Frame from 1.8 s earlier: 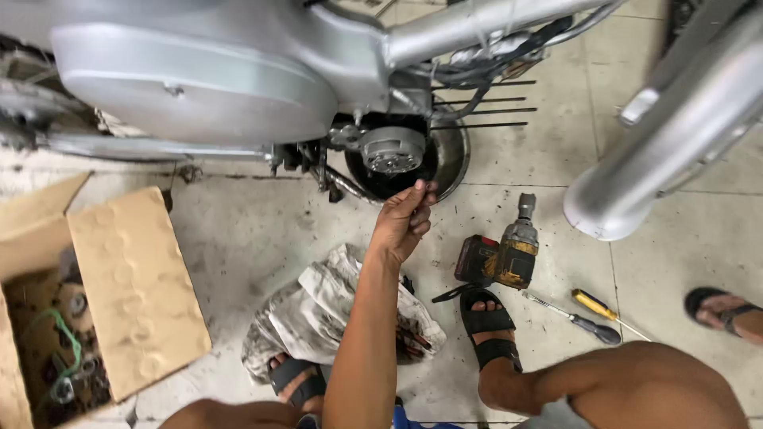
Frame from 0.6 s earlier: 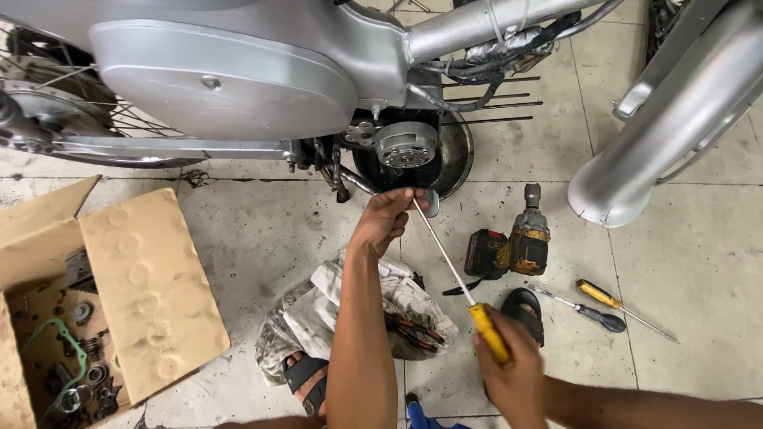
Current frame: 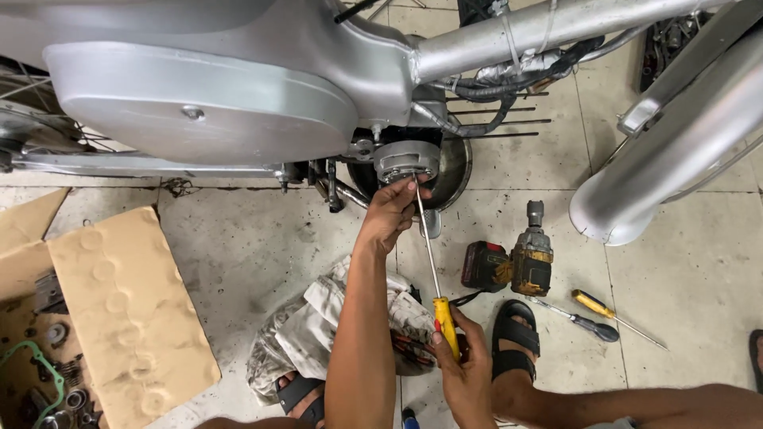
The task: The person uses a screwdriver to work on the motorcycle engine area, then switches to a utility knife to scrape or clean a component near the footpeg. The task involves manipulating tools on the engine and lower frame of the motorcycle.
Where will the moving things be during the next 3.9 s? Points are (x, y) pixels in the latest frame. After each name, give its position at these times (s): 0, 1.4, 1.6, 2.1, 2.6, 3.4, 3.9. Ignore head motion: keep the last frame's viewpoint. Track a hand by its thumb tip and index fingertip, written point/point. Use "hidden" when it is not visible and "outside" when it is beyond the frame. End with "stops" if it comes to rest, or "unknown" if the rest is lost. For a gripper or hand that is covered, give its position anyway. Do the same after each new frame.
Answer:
long screwdriver with yellow and red handle: (436, 286) (414, 289) stops
left hand: (411, 183)/(424, 177) (423, 222)/(416, 234) (409, 203)/(413, 198) (403, 181)/(409, 181) (414, 195)/(413, 177) (419, 199)/(423, 214) (418, 197)/(423, 207)
right hand: (436, 338)/(448, 312) (423, 343)/(419, 320) (434, 330)/(416, 321) (433, 320)/(414, 322) (433, 324)/(415, 320) (428, 338)/(425, 313) (426, 333)/(412, 323)

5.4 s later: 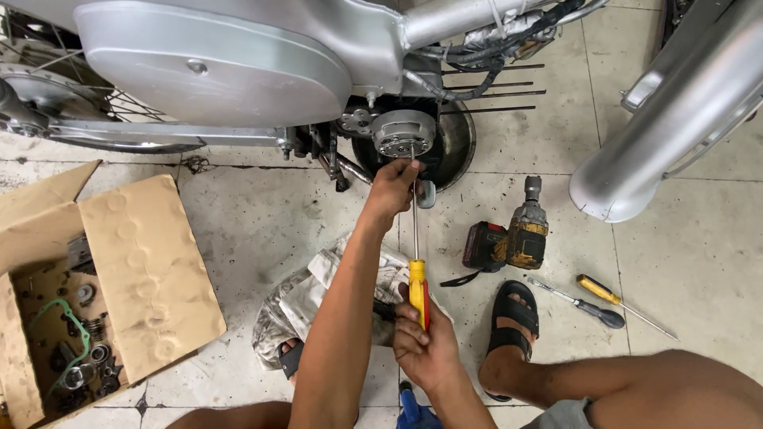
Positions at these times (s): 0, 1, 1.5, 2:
left hand: (415, 164)/(422, 167) (412, 177)/(421, 182) (416, 179)/(422, 189) (420, 187)/(413, 197)

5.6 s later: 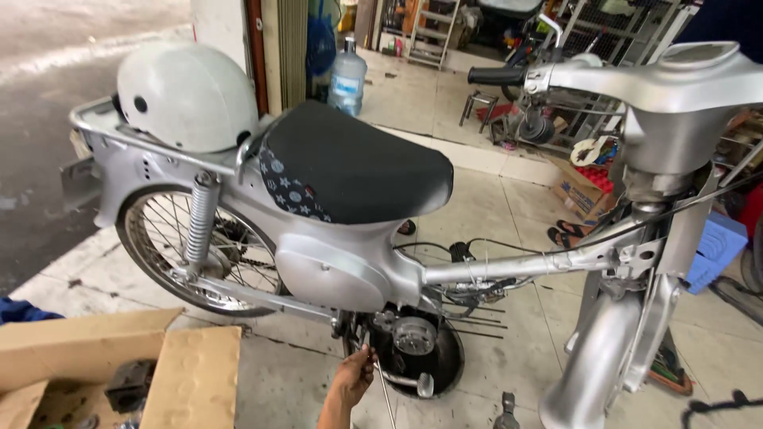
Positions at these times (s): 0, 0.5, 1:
long screwdriver with yellow and red handle: (389, 409) (387, 399) outside
left hand: (365, 346)/(373, 351) (372, 349)/(378, 357) (391, 354)/(397, 361)

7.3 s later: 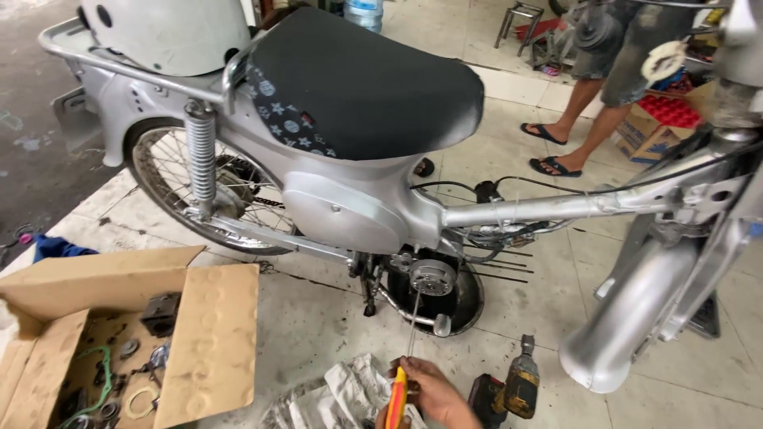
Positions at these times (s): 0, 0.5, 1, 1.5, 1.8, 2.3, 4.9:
right hand: (403, 360)/(393, 367) (411, 363)/(412, 361) (404, 349)/(411, 349) (406, 349)/(412, 347) (406, 352)/(409, 348) (406, 349)/(414, 348) (404, 373)/(407, 364)

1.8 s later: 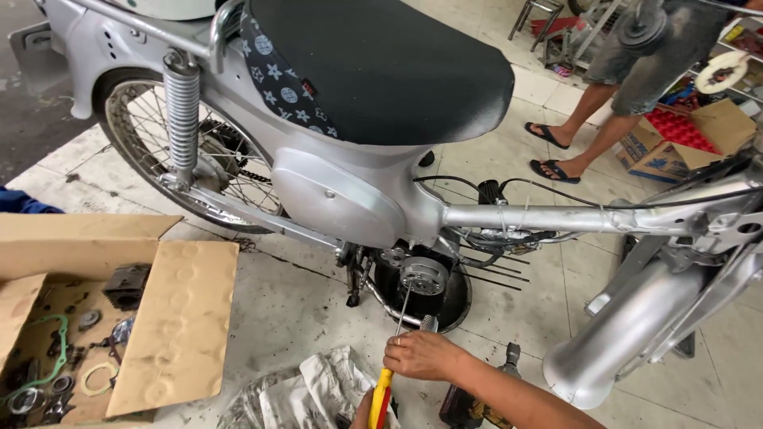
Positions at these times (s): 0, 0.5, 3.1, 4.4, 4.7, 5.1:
long screwdriver with yellow and red handle: (389, 363) (392, 366) (393, 366) (412, 408) (416, 402) (401, 388)
right hand: (392, 361)/(395, 357) (392, 358)/(401, 358) (388, 383)/(391, 372) outside/(409, 425) outside/(414, 418) (396, 409)/(397, 392)

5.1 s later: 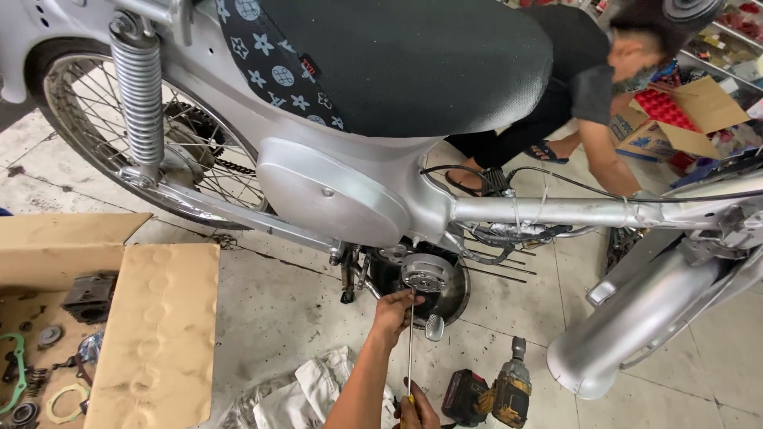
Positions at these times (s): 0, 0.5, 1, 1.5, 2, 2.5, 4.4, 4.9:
long screwdriver with yellow and red handle: (410, 379) (402, 376) (401, 378) (400, 375) (395, 370) (396, 366) (412, 367) (403, 380)
left hand: (409, 298)/(415, 291) (409, 302)/(411, 291) (415, 314)/(412, 291) (415, 321)/(416, 326) (418, 327)/(410, 334) (418, 317)/(413, 327) (418, 289)/(419, 283) (414, 294)/(414, 284)
right hand: (405, 400)/(405, 382) (391, 390)/(401, 374) (407, 401)/(401, 391) (410, 410)/(389, 406) (398, 408)/(379, 406) (394, 407)/(382, 399) unknown

